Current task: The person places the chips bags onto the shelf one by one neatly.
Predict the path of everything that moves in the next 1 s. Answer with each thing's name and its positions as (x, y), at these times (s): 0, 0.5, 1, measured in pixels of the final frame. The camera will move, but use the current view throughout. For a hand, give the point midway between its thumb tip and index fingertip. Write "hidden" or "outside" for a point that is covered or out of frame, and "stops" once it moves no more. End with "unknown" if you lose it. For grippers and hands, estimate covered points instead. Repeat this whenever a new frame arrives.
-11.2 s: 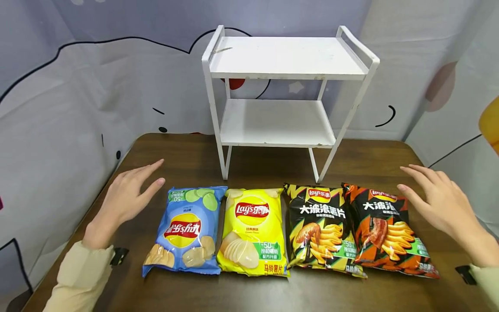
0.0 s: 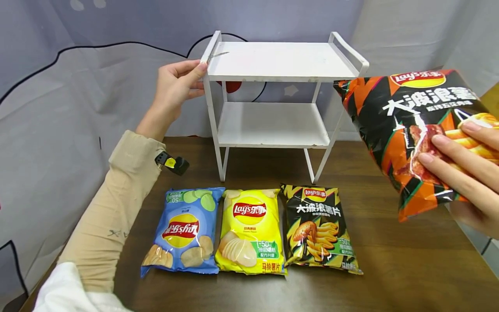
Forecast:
left hand: (208, 68) (239, 73) (260, 83)

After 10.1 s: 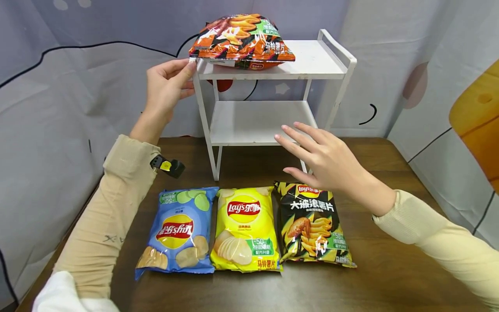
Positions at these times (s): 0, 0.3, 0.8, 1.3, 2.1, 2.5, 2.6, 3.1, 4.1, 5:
right hand: (279, 152) (287, 160) (299, 178) (306, 196) (308, 225) (301, 240) stops

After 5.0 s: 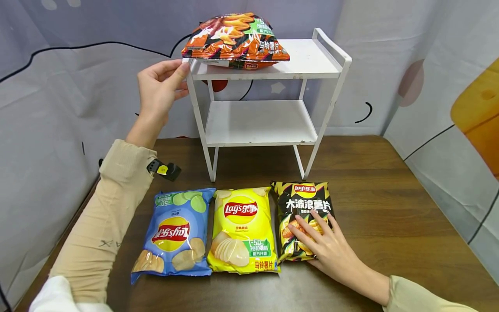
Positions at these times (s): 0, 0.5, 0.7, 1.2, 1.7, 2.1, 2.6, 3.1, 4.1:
black and yellow Lay's chips bag: (306, 221) (307, 221) (307, 220) (307, 218) (308, 217) (309, 215) (313, 206) (326, 191) (378, 140)
right hand: (297, 243) (297, 236) (298, 233) (299, 229) (303, 226) (305, 224) (310, 216) (326, 205) (371, 165)

